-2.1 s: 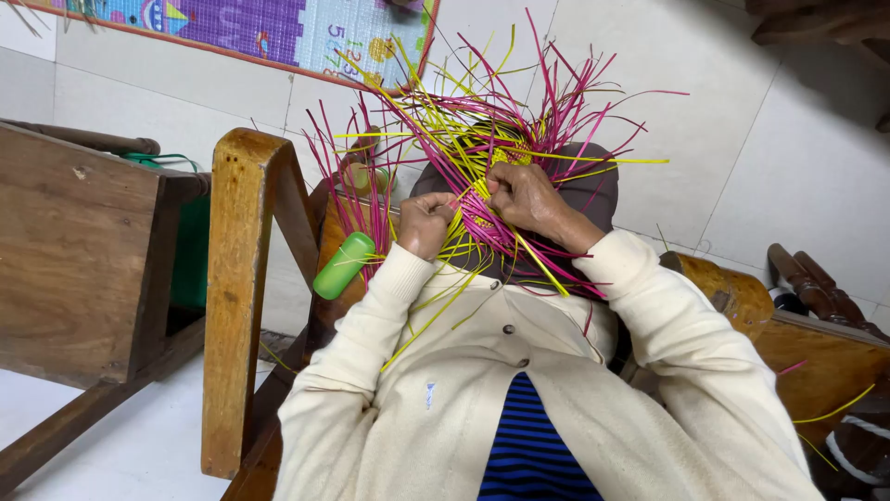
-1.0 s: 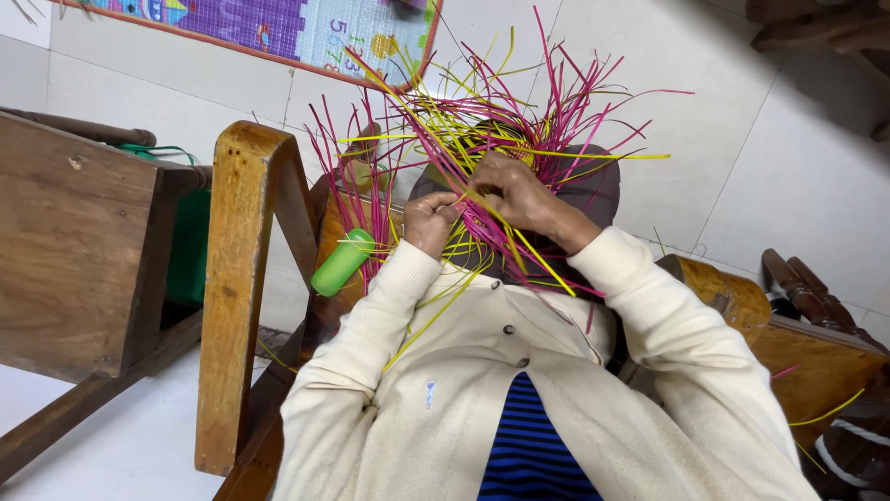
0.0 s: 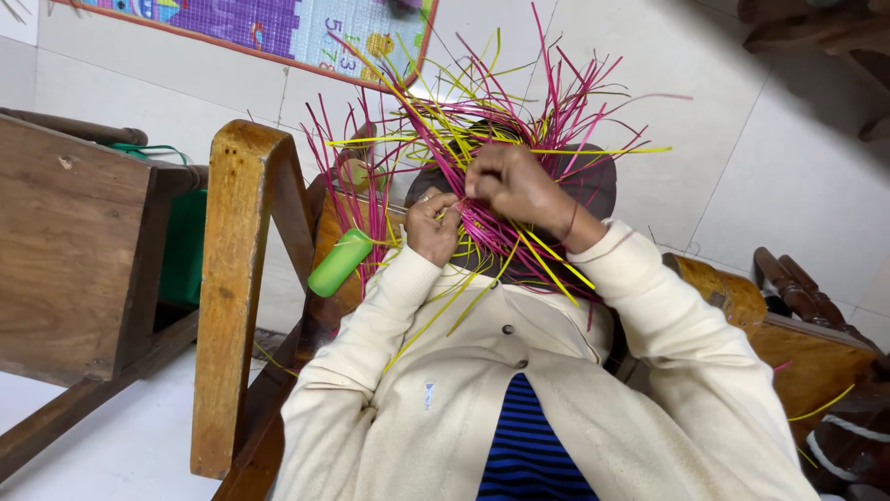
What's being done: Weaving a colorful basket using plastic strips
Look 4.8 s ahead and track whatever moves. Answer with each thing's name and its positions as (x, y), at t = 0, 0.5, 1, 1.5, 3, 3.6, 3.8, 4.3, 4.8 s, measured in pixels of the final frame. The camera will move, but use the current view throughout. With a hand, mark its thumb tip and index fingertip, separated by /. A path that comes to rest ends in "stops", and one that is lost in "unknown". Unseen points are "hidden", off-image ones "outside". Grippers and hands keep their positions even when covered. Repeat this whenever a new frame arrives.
left hand: (455, 207)/(464, 201) (457, 208)/(465, 205) (462, 209)/(470, 204) (462, 205)/(470, 202) (459, 197)/(465, 201) (464, 195)/(467, 192) (465, 197)/(473, 192) (472, 204)/(473, 205) (466, 192)/(472, 188)
right hand: (467, 187)/(471, 189) (473, 206)/(473, 213) (481, 225)/(483, 228) (488, 204)/(485, 214) (472, 195)/(468, 197) (469, 197)/(473, 197) (483, 209)/(473, 205) (474, 190)/(463, 195) (473, 187)/(467, 176)

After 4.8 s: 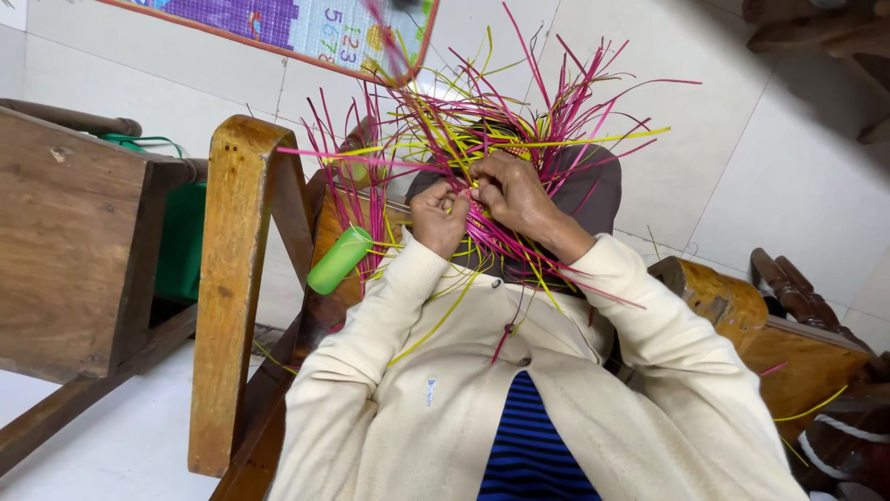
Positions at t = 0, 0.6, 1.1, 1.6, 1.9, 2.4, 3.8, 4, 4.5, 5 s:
left hand: (466, 192)/(472, 188) (474, 198)/(464, 205) (479, 181)/(474, 192) (465, 160)/(469, 163) (451, 156)/(454, 163) (490, 183)/(473, 187) (466, 174)/(461, 178) (469, 173)/(467, 170) (489, 164)/(494, 152) (488, 176)/(495, 162)
right hand: (473, 188)/(467, 177) (467, 174)/(459, 172) (481, 229)/(503, 230) (476, 229)/(503, 231) (476, 228)/(503, 231) (479, 228)/(502, 232) (482, 229)/(501, 233) (475, 228)/(500, 233) stops

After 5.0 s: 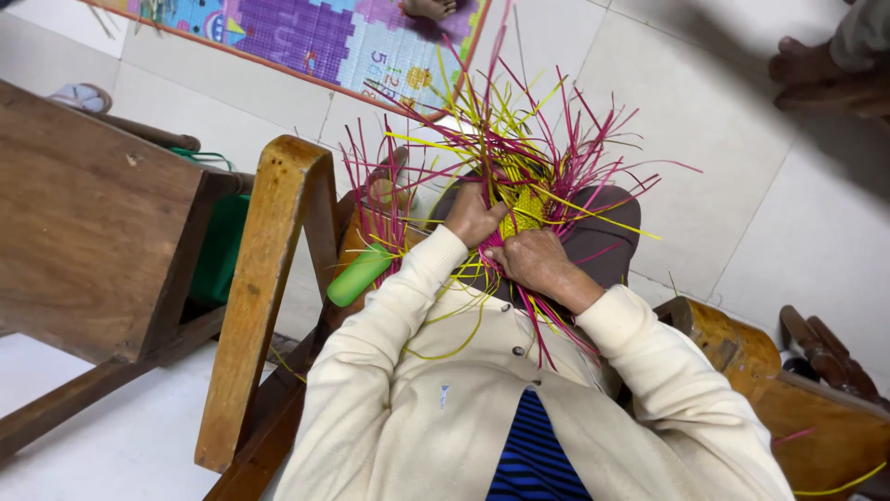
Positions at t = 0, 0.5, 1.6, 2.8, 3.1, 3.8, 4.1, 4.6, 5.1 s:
left hand: (506, 204)/(514, 192) (468, 159)/(478, 141) (348, 60)/(301, 7) (390, 195)/(393, 187) (401, 178)/(396, 177) (407, 179)/(399, 168) (414, 177)/(400, 168) (401, 177)/(403, 174) (383, 188)/(383, 180)
right hand: (486, 250)/(514, 260) (485, 251)/(514, 260) (486, 252)/(516, 259) (528, 227)/(546, 226) (526, 234)/(545, 230) stops

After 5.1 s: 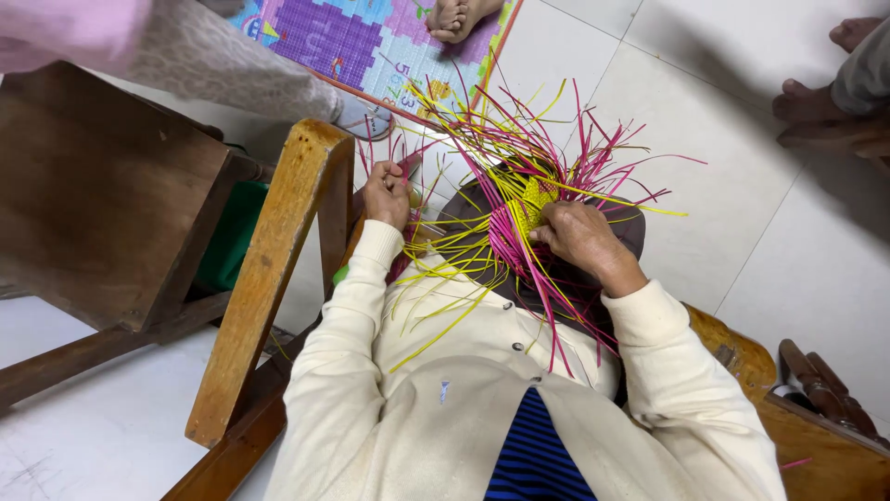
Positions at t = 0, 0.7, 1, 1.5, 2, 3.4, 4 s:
pink and yellow woven basket: (521, 214) (519, 211) (526, 210) (527, 210) (537, 222) stops
single pink plastic strip: (391, 164) (397, 172) (392, 173) (359, 170) (500, 188) (704, 162) (660, 113)
left hand: (399, 181)/(400, 173) (403, 196)/(403, 174) (407, 192)/(407, 187) (335, 150)/(346, 142) (471, 196)/(489, 182) (411, 157)/(421, 156) (514, 222)/(526, 228)
right hand: (533, 234)/(549, 227) (534, 230)/(548, 230) (535, 234)/(549, 230) (531, 240)/(535, 236) (509, 233)/(511, 191) outside (616, 199)/(610, 187)

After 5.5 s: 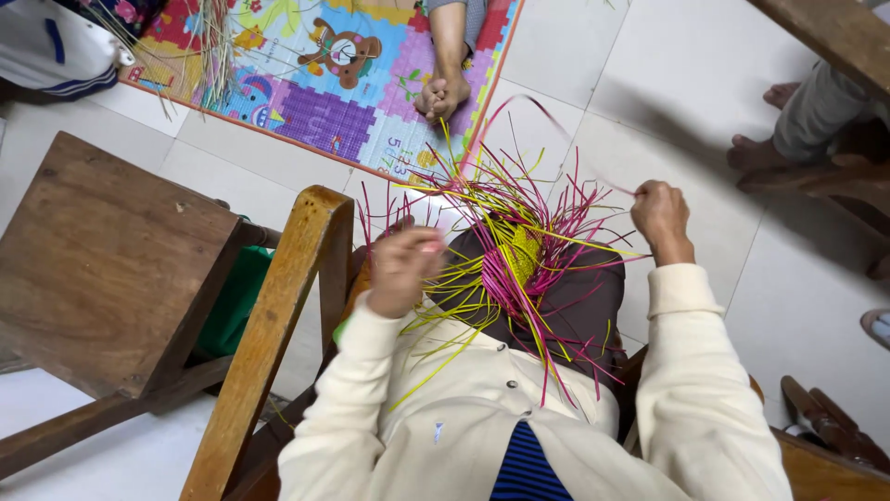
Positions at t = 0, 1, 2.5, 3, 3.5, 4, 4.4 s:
single pink plastic strip: (535, 106) (542, 207) (554, 210) (571, 79) (497, 220) (490, 217) (464, 208)
left hand: (433, 245)/(441, 233) (498, 271)/(503, 270) (371, 282)/(385, 271) (344, 238)/(348, 228) (506, 230)/(513, 224) (403, 204)/(418, 215) (384, 206)/(397, 202)
right hand: (641, 197)/(636, 197) (585, 207)/(584, 189) (724, 178)/(721, 165) (656, 177)/(649, 174) (509, 238)/(506, 238) (554, 213)/(549, 216) (550, 221)/(545, 224)

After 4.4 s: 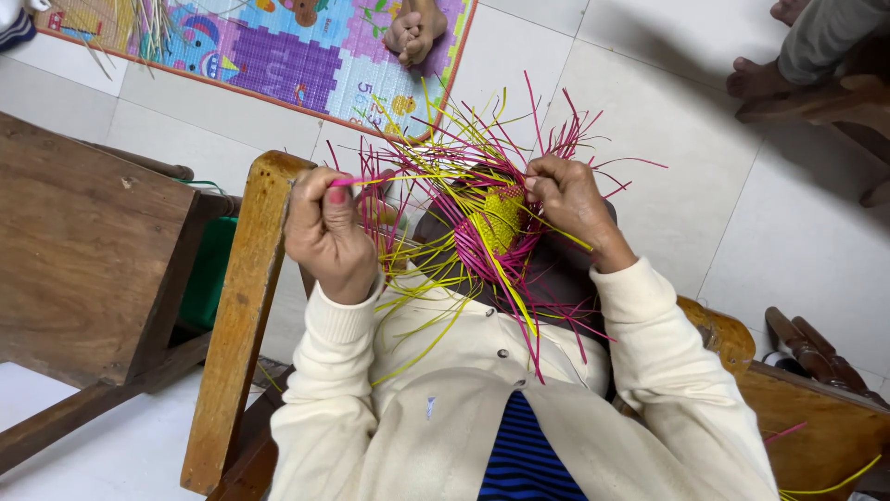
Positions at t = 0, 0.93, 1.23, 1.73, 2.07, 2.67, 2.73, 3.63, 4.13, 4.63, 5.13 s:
single pink plastic strip: (434, 175) (467, 214) (470, 210) hidden hidden hidden hidden hidden hidden hidden hidden
left hand: (334, 189)/(349, 182) (456, 219)/(449, 217) (470, 211)/(461, 209) (482, 223)/(480, 219) (486, 218)/(483, 213) (475, 222)/(475, 216) (476, 221)/(476, 216) (480, 222)/(474, 223) (482, 239)/(477, 244) (465, 223)/(468, 227) (466, 222)/(468, 225)
right hand: (532, 178)/(527, 183) (500, 230)/(508, 238) (487, 229)/(494, 233) (488, 240)/(495, 257) (489, 236)/(484, 246) (476, 238)/(474, 242) (477, 235)/(474, 241) (491, 255)/(499, 255) (476, 218)/(472, 225) (489, 220)/(492, 209) (485, 239)/(484, 245)

